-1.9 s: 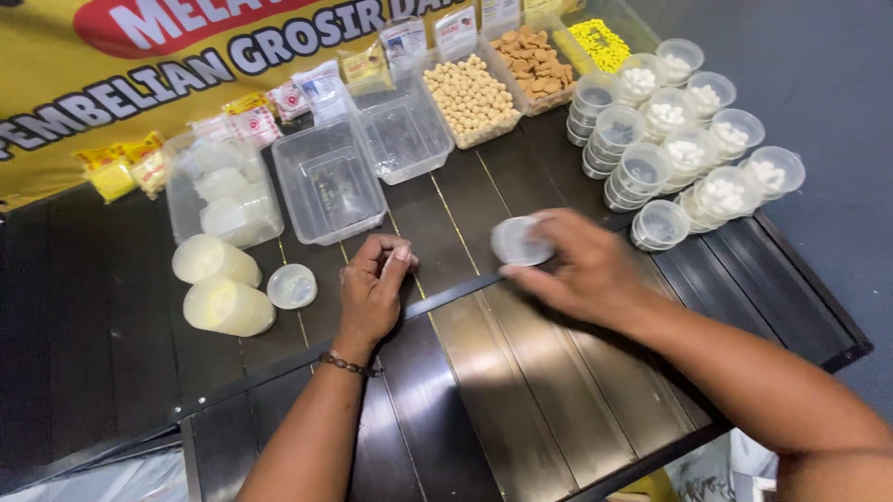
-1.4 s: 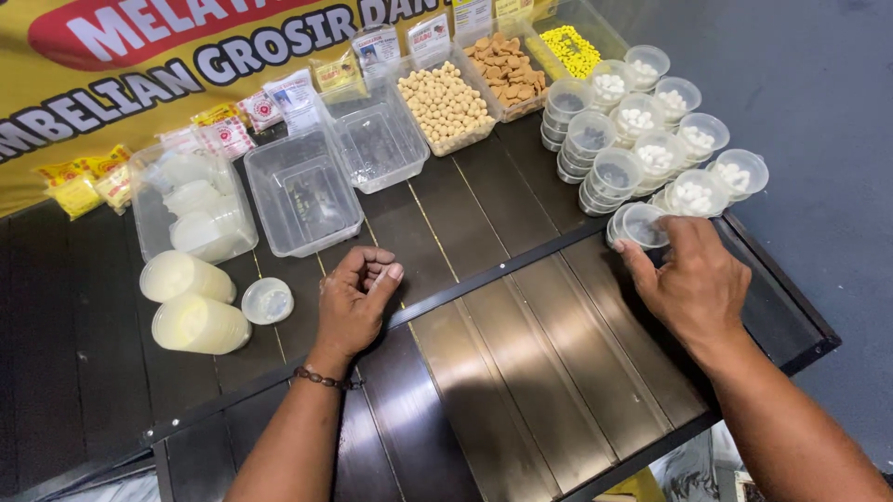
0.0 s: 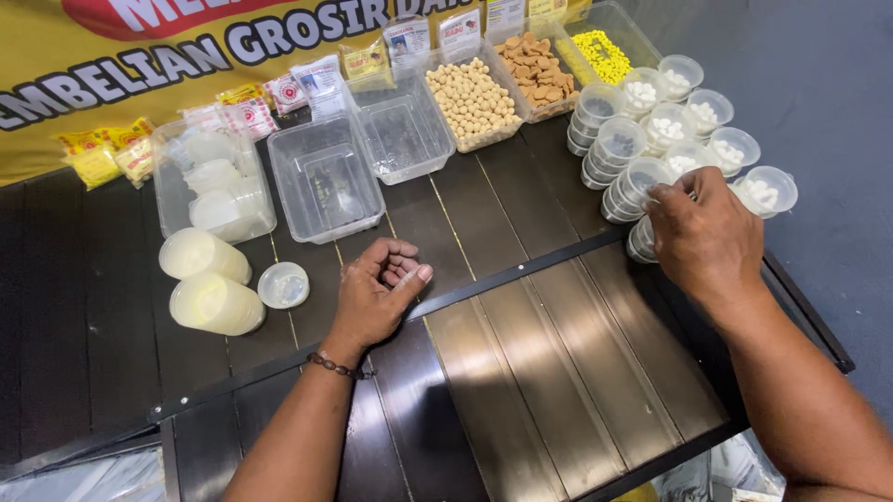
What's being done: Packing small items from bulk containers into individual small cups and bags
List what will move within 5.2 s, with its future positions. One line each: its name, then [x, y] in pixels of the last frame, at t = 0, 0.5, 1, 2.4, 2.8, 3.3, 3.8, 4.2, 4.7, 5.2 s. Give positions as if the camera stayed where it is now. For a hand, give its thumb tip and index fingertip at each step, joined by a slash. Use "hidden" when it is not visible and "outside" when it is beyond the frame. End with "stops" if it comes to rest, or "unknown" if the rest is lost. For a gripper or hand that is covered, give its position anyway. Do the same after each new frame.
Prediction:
small clear plastic cup: [283, 284] [283, 284] [278, 289] [388, 269] [408, 281] stops
left hand: [428, 271]/[417, 256] [430, 273]/[415, 258] [423, 259]/[406, 243] [426, 276]/[410, 248] [429, 310]/[418, 253] [429, 307]/[415, 253] [429, 307]/[416, 255] [431, 306]/[418, 256] [429, 310]/[417, 260] [431, 303]/[418, 255]
right hand: [651, 208]/[660, 193] [488, 221]/[489, 205] [311, 300]/[306, 291] [393, 271]/[415, 278] [326, 248]/[329, 230] [323, 250]/[357, 226] [327, 245]/[347, 212] [334, 238]/[348, 225] [306, 244]/[352, 225] [293, 205]/[350, 217]

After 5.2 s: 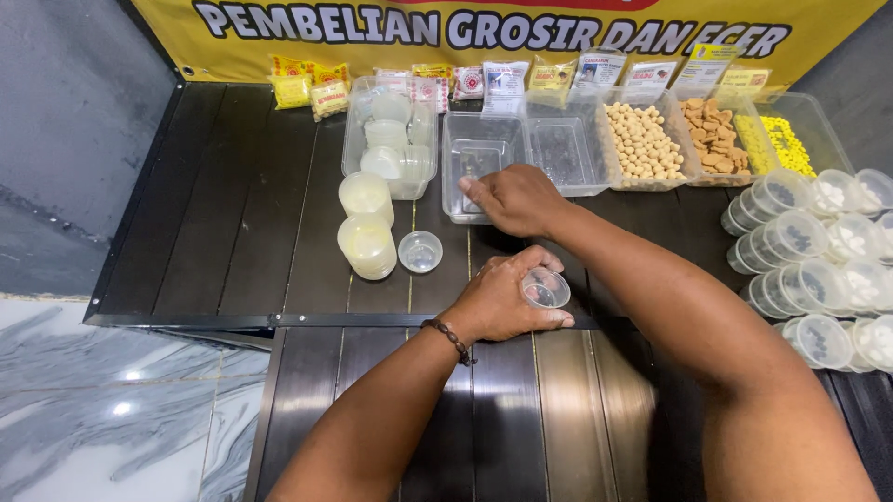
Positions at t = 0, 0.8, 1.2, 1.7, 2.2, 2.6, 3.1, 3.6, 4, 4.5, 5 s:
small clear plastic cup: [544, 289] [542, 282] [544, 286] [543, 287] [543, 288] [543, 288] [535, 270] [544, 284] [541, 280] [544, 285] [544, 287]
left hand: [562, 320]/[561, 270] [557, 316]/[553, 262] [554, 319]/[554, 264] [554, 319]/[556, 267] [556, 319]/[558, 266] [555, 317]/[557, 265] [553, 291]/[541, 272] [558, 316]/[554, 262] [555, 309]/[552, 259] [554, 315]/[555, 266] [554, 318]/[557, 269]
right hand: [462, 183]/[501, 212] [493, 189]/[508, 186] [471, 213]/[504, 189] [488, 232]/[497, 214] [479, 232]/[493, 229] [455, 224]/[498, 226] [498, 219]/[523, 239] [494, 213]/[494, 198] [470, 223]/[471, 219] [465, 249]/[463, 236] [477, 238]/[483, 227]

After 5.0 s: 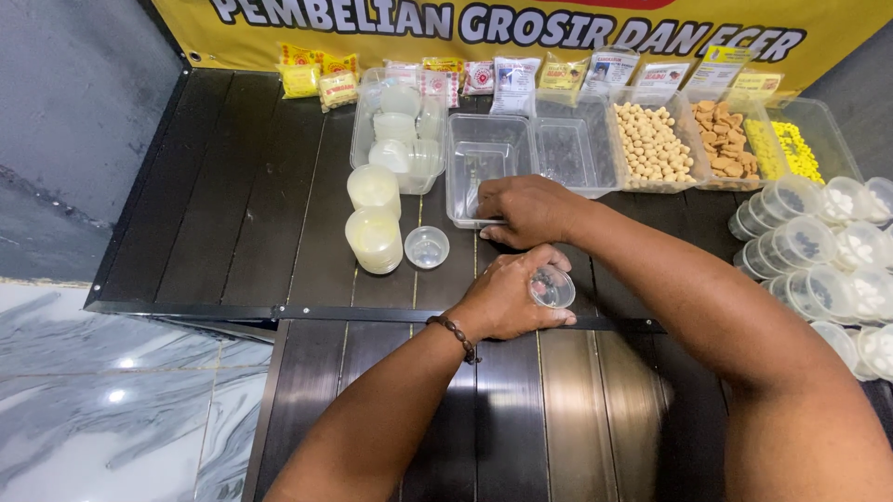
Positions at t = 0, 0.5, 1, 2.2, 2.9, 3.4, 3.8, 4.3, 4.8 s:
left hand: [561, 319]/[565, 269] [562, 321]/[566, 270] [561, 320]/[564, 270] [561, 320]/[565, 270] [564, 289]/[548, 258] [567, 315]/[564, 260] [562, 320]/[563, 266] [561, 306]/[556, 251] [563, 323]/[563, 267]
right hand: [484, 235]/[490, 224] [481, 229]/[498, 218] [476, 230]/[502, 225] [461, 216]/[501, 214] [505, 202]/[537, 234] [512, 193]/[522, 190] [511, 198]/[513, 199] [518, 199]/[521, 190] [514, 206]/[520, 203]

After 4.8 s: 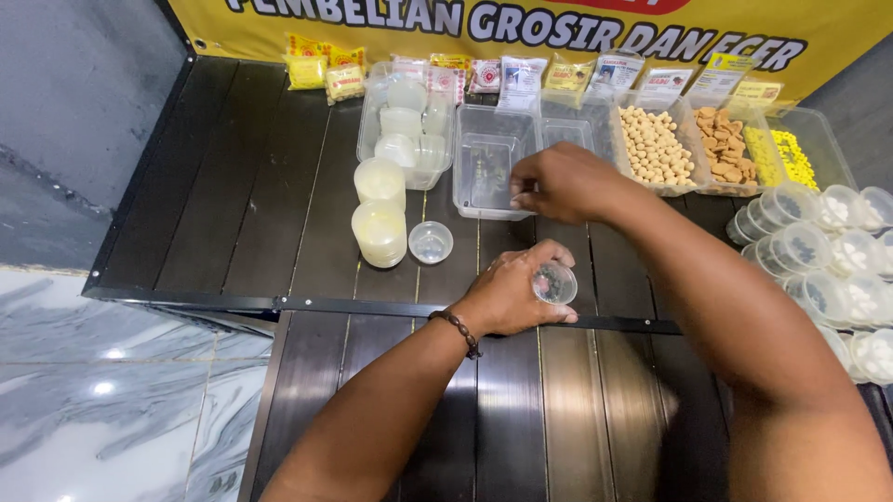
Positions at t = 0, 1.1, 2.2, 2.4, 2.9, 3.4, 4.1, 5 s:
left hand: [565, 320]/[567, 266] [560, 318]/[563, 265] [567, 308]/[561, 255] [565, 307]/[562, 255] [563, 307]/[561, 254] [573, 301]/[561, 250] stops
right hand: [519, 205]/[525, 202] [516, 156]/[513, 155] [507, 195]/[512, 191] [473, 202]/[477, 197] [478, 196]/[479, 190] [621, 248]/[620, 240] [653, 271]/[654, 266] [551, 246]/[556, 242]

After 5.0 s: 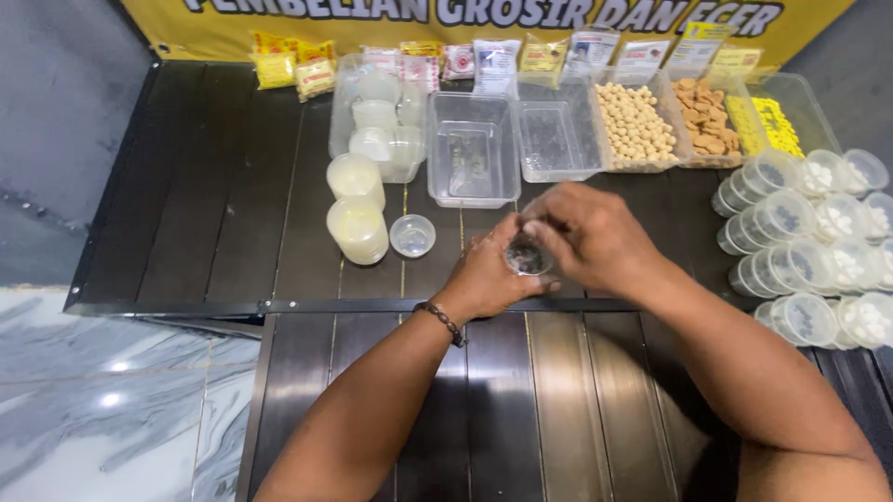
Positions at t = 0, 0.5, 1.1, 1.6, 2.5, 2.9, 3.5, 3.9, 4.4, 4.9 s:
round clear plastic lid: hidden hidden hidden [441, 122] [556, 241] [545, 243] [549, 235] [539, 245] stops
left hand: [554, 284]/[538, 235] [558, 290]/[542, 240] [540, 280]/[526, 279] [558, 301]/[547, 233] [535, 234]/[536, 226] [532, 230]/[532, 226] [539, 235]/[541, 227] [531, 236]/[528, 217] [532, 236]/[536, 228] [535, 240]/[535, 224]
right hand: [526, 229]/[531, 225] [398, 134]/[399, 132] [379, 123]/[365, 132] [453, 127]/[442, 80] [573, 238]/[563, 218] [554, 248]/[549, 220] [544, 243]/[543, 231] [553, 244]/[549, 229] [555, 259]/[549, 222] [552, 247]/[548, 231]

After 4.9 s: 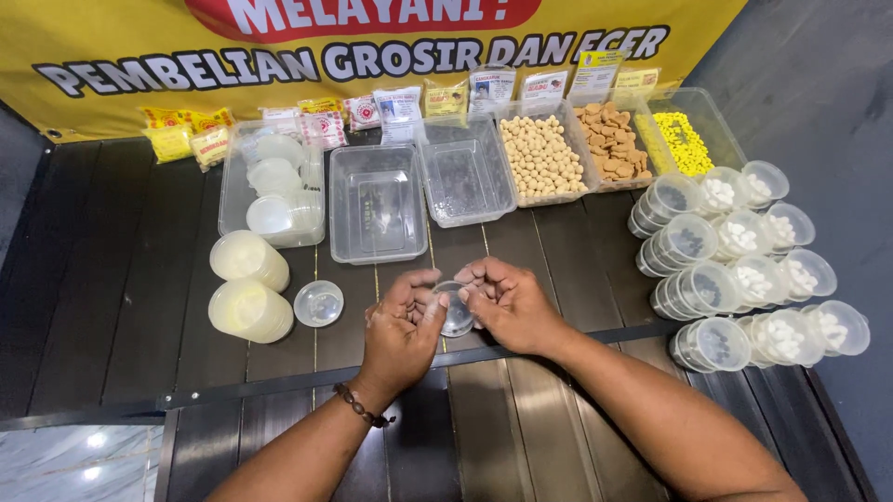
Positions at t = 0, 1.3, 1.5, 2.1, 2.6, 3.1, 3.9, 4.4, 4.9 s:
left hand: [440, 297]/[439, 280] [440, 294]/[437, 276] [438, 294]/[440, 286] [434, 293]/[432, 285] [439, 294]/[436, 283] [434, 294]/[435, 284] [439, 295]/[439, 290] [461, 342]/[440, 277] [464, 332]/[447, 276]

